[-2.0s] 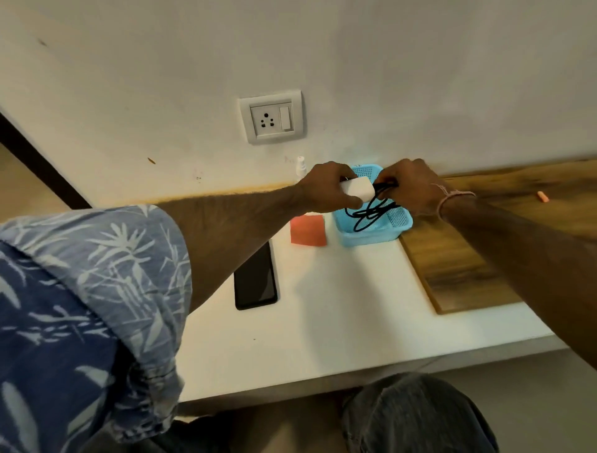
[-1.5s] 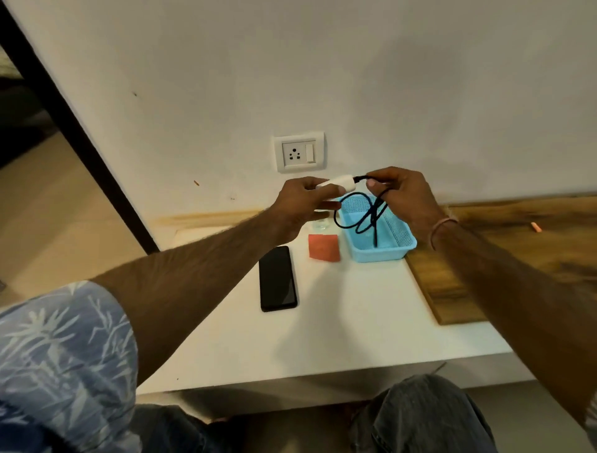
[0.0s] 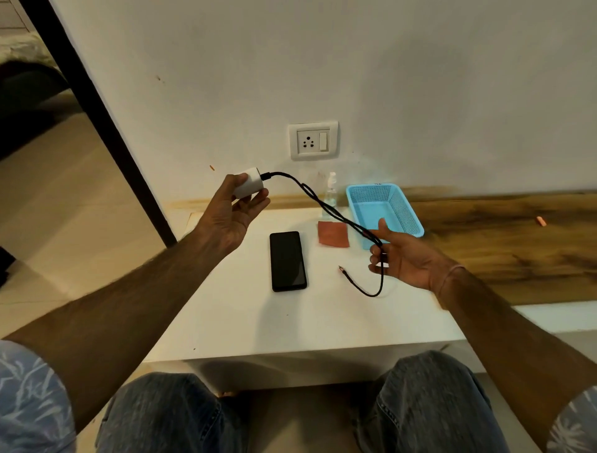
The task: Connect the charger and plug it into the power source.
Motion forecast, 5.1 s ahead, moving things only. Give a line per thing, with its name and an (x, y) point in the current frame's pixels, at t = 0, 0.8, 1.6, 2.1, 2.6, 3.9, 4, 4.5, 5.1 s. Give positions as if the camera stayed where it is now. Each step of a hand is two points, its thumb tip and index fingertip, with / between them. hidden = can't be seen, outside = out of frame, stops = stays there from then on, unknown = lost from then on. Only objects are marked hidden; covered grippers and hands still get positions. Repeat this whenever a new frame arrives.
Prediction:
white charger adapter: (248, 183) (200, 183) (252, 218) (274, 222) (300, 210) (309, 154) (309, 153) (308, 150) (309, 148)
black charging cable: (347, 222) (362, 229) (332, 266) (335, 282) (330, 278) (324, 269) stops
left hand: (249, 179)/(250, 186) (200, 179)/(205, 187) (252, 218)/(256, 220) (274, 223)/(275, 224) (302, 221)/(303, 199) (305, 168)/(296, 154) (305, 167)/(295, 153) (305, 162)/(294, 152) (304, 164)/(290, 150)
right hand: (375, 225)/(363, 234) (444, 245)/(437, 243) (392, 210)/(390, 209) (348, 249)/(345, 246) (308, 204)/(303, 216) (311, 155)/(319, 152) (311, 154)/(319, 151) (309, 147)/(316, 150) (312, 150)/(319, 155)

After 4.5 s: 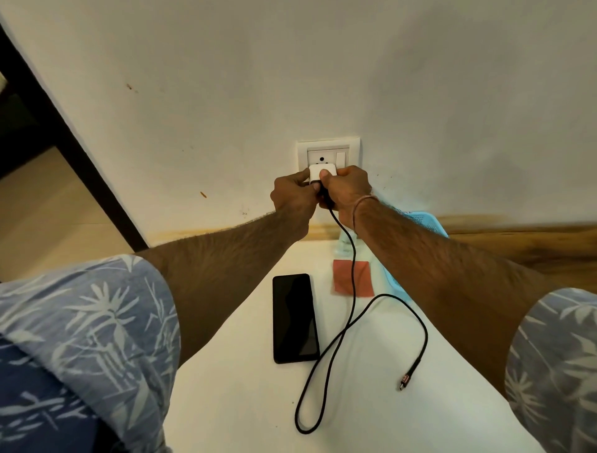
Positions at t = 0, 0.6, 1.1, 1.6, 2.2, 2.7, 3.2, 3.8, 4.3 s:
black charging cable: (344, 331) (345, 329) (350, 324) (351, 327) (328, 326) (318, 309) (316, 311) (316, 308) (336, 247)
black smartphone: (295, 317) (295, 317) (295, 317) (293, 319) (282, 297) (281, 297) (283, 296) (289, 293) (296, 290)
left hand: (318, 189)/(304, 176) (317, 193)/(298, 174) (257, 339)/(323, 323) (277, 346)/(316, 309) (306, 321)/(274, 270) (305, 319)/(274, 270) (306, 319)/(275, 270) (313, 315)/(278, 269) (318, 311)/(284, 267)
right hand: (323, 171)/(332, 173) (327, 175)/(335, 180) (390, 364)/(421, 370) (395, 341)/(397, 349) (324, 250)/(322, 260) (302, 253)/(310, 264) (298, 258)/(309, 270) (301, 259)/(314, 276) (306, 265)/(314, 274)

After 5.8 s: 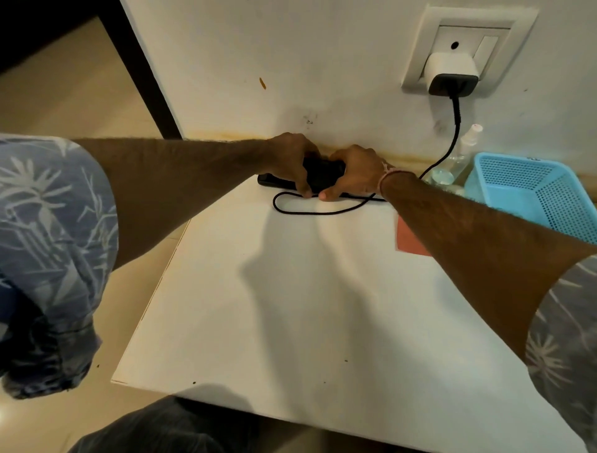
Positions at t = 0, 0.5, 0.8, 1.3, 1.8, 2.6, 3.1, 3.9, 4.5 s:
black charging cable: (359, 205) (357, 204) (361, 209) (366, 200) (374, 197) (384, 196) stops
left hand: (310, 196)/(315, 166) (296, 205)/(298, 199) (295, 222)/(300, 219) (323, 211)/(330, 200) (323, 207)/(333, 198) (371, 266)/(360, 217) (371, 267)/(362, 219) (371, 266)/(362, 218) (283, 187)/(291, 179)
right hand: (317, 200)/(328, 172) (368, 221)/(367, 177) (374, 214)/(373, 183) (372, 215)/(374, 180) (386, 196)/(386, 170) (484, 93)/(468, 80) (481, 81)/(467, 77) (481, 81)/(467, 73) (405, 171)/(401, 172)

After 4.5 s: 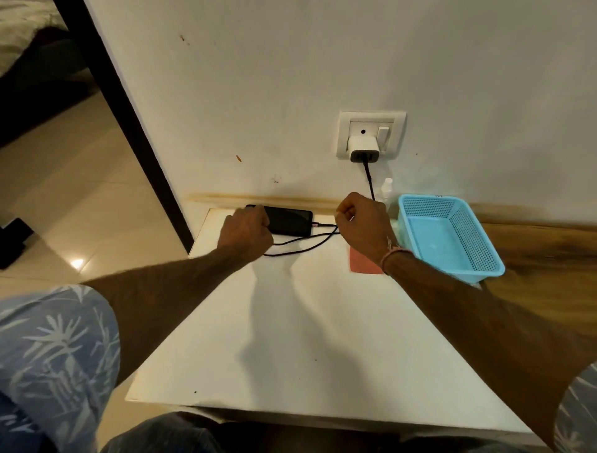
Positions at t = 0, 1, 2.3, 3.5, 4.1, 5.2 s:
left hand: (258, 232)/(264, 225) (277, 240)/(276, 209) (276, 238)/(275, 210) (276, 238)/(274, 209) (276, 239)/(274, 208) (280, 252)/(271, 239)
right hand: (342, 213)/(340, 214) (317, 225)/(316, 221) (316, 226)/(314, 223) (315, 224)/(314, 221) (314, 223)/(314, 221) (333, 233)/(314, 219)

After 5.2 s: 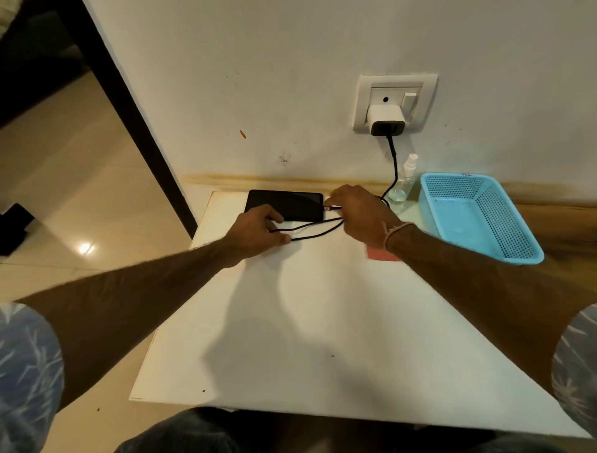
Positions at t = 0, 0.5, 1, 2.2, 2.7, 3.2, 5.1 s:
black charging cable: (334, 223) (301, 233) (331, 223) (307, 234) (296, 234) (290, 221) (340, 209)
small clear spray bottle: (403, 182) (403, 182) (403, 182) (403, 182) (403, 182) (403, 182) (454, 137)
left hand: (290, 239)/(280, 224) (257, 234)/(251, 236) (252, 241)/(251, 239) (257, 230)/(267, 225) (265, 236)/(273, 223) (270, 241)/(275, 216) (457, 134)/(453, 140)
right hand: (349, 217)/(327, 202) (312, 219)/(308, 215) (349, 198)/(339, 190) (308, 218)/(307, 200) (311, 235)/(297, 225) (306, 226)/(298, 212) (449, 143)/(452, 134)

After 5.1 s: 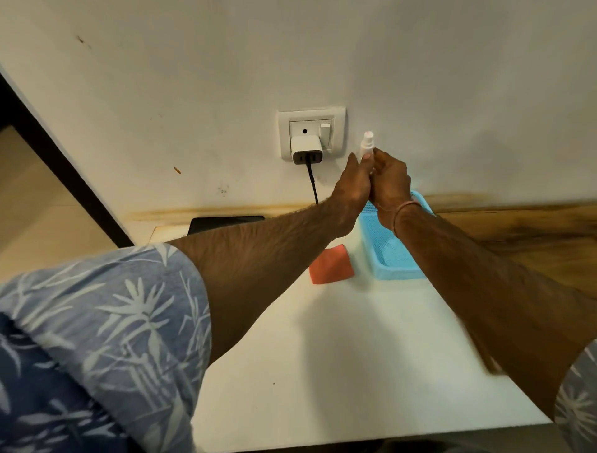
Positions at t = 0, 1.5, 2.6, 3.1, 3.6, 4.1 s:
small clear spray bottle: (367, 161) (373, 195) stops
red square cloth: (331, 265) (324, 254) (394, 204) (400, 218) (395, 222) (398, 224)
left hand: (366, 159)/(369, 163) (321, 285)/(327, 267) (374, 236)/(371, 222) (373, 237)/(373, 223) (371, 233)/(373, 219) (366, 233)/(379, 229)
right hand: (365, 166)/(368, 157) (334, 285)/(320, 261) (403, 211)/(388, 198) (392, 230)/(378, 216) (382, 221)/(376, 223) (438, 230)/(428, 222)

